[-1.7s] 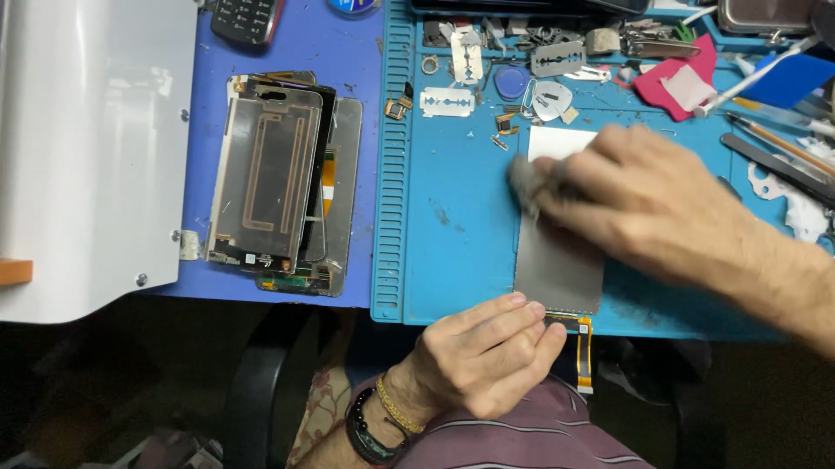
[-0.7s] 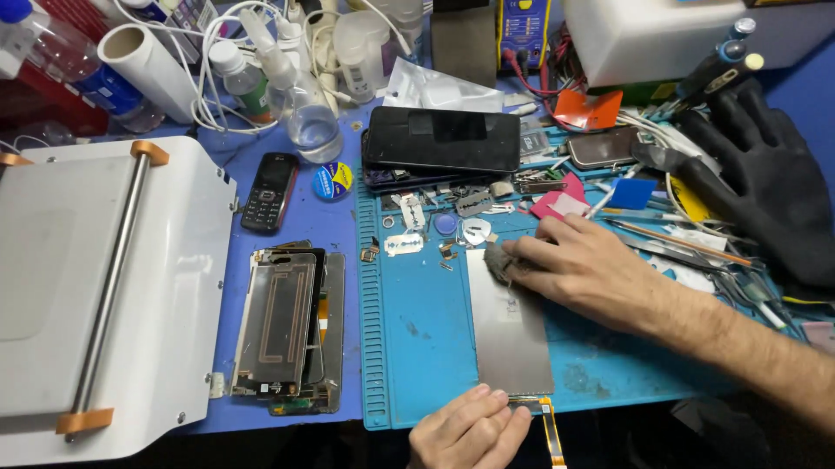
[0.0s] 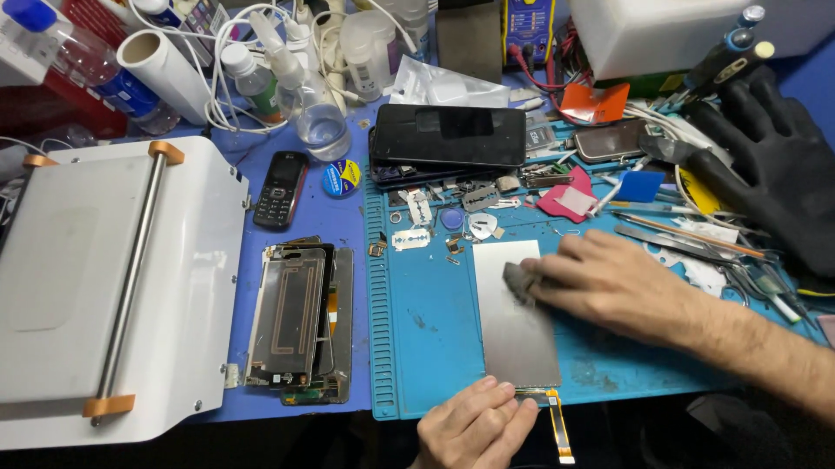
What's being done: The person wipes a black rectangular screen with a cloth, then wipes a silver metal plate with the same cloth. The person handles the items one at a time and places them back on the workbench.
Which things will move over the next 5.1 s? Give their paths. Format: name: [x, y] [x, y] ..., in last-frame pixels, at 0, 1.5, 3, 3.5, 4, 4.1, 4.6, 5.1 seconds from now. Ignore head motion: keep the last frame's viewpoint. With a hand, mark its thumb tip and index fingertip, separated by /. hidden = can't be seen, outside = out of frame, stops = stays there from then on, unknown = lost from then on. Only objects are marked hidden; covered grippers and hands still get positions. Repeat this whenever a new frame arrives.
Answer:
grey cleaning cloth: [522, 281] [540, 375] [677, 315] [673, 316] [667, 309] [671, 315] [625, 350] [590, 323]
black screen with silver back: [515, 313] [510, 305] [543, 279] [536, 263] [503, 293] [523, 295] [567, 250] [514, 272]
left hand: [515, 395]/[537, 408] [516, 396]/[527, 396] [573, 343]/[565, 273] [564, 346]/[556, 282] [491, 311]/[457, 249] [500, 316]/[461, 244] [484, 320]/[461, 262] [531, 335]/[546, 330]
right hand: [550, 288]/[533, 285] [570, 393]/[553, 379] [696, 322]/[664, 315] [691, 327]/[665, 323] [684, 318]/[655, 308] [675, 318]/[650, 306] [620, 288]/[637, 342] [558, 339]/[545, 318]

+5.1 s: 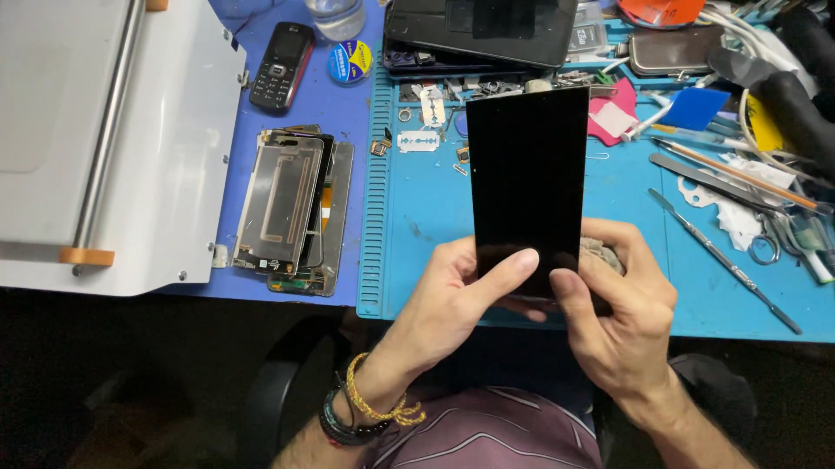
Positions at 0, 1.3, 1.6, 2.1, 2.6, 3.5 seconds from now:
grey cleaning cloth: [599, 258] [520, 203] [635, 141] [610, 175] [568, 212] [561, 362]
black screen with silver back: [527, 193] [503, 275] [492, 243] [475, 215] [503, 223] [430, 198]
left hand: [532, 260]/[549, 259] [476, 221]/[547, 281] [441, 203]/[565, 229] [418, 193]/[518, 166] [459, 199]/[557, 190] [366, 196]/[493, 161]
right hand: [560, 269]/[551, 249] [538, 213]/[527, 203] [677, 161]/[622, 145] [651, 194]/[617, 185] [581, 225]/[574, 230] [580, 374]/[570, 376]

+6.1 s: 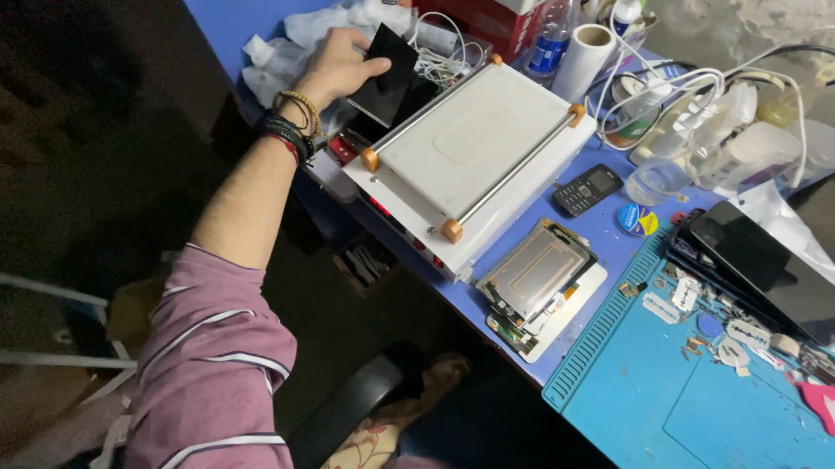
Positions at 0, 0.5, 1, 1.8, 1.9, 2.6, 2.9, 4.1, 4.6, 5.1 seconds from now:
black screen with silver back: [385, 76] [403, 90] hidden hidden hidden hidden hidden hidden hidden hidden
phone panel with copper outline: [538, 271] [538, 271] [538, 271] [534, 265] [535, 265] [542, 279] [533, 269] [535, 271] [543, 266] [579, 275]
black screen with white tape strip: hidden hidden hidden hidden hidden hidden hidden [584, 260] [585, 266] [611, 281]
left hand: [388, 61]/[374, 55] [402, 84]/[397, 66] [377, 110]/[364, 123] [527, 317]/[520, 269] [516, 319]/[520, 272] [532, 320]/[547, 249] [528, 314]/[540, 258] [521, 319]/[563, 291] [525, 317]/[567, 283] [560, 334]/[578, 272]

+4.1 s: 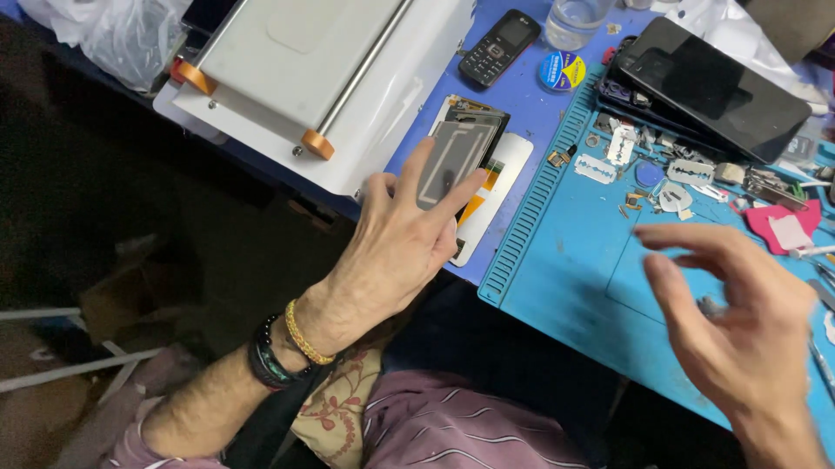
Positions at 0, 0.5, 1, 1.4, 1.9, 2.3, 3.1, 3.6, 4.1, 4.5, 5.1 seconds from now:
grey cleaning cloth: [711, 309] [711, 309] [711, 309] [711, 309] [711, 309] [711, 309] [711, 309] [711, 309] [778, 327] [806, 335] outside
phone panel with copper outline: [453, 163] [457, 155] [497, 153] [489, 156] [498, 144] [507, 130] [510, 136] [427, 96] [465, 142] [464, 166] [451, 170]
black screen with white tape strip: [496, 133] [494, 139] [525, 149] [527, 134] [535, 142] [545, 137] [549, 136] [538, 139] [650, 184] [719, 239] [737, 272]
left hand: [444, 221]/[479, 176] [444, 219]/[472, 166] [480, 227]/[478, 149] [504, 206]/[462, 106] [500, 190]/[468, 107] [503, 177]/[472, 103] [497, 181]/[488, 141] [411, 125]/[400, 71] [475, 182]/[461, 107] [495, 195]/[489, 122] [694, 303]/[697, 271]
right hand: [659, 253]/[648, 243] [496, 149]/[474, 153] [528, 150]/[512, 150] [513, 177]/[501, 165] [518, 177]/[505, 162] [509, 180]/[510, 159] [521, 202]/[491, 153] [553, 181]/[558, 164] [685, 227]/[687, 198] [739, 292]/[733, 262] [799, 340]/outside

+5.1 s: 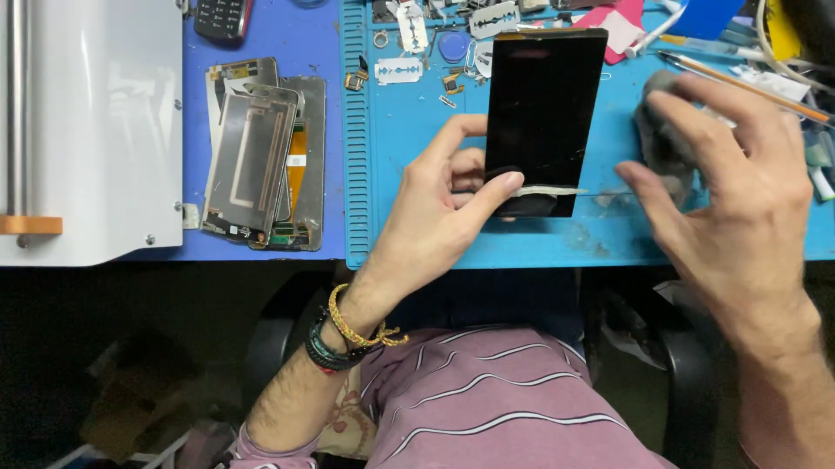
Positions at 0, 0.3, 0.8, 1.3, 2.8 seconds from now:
grey cleaning cloth: [668, 137] [681, 118] [674, 105] stops
black screen with white tape strip: [541, 120] [515, 108] [529, 78] [488, 82] [475, 85]
left hand: [518, 176]/[508, 139] [502, 166]/[486, 137] [514, 147]/[502, 123] [495, 56]/[570, 54] [476, 54]/[536, 63]
right hand: [635, 153]/[651, 105] [734, 120]/[715, 110] [561, 136]/[566, 173] [531, 164]/[541, 176] [527, 161]/[529, 151]

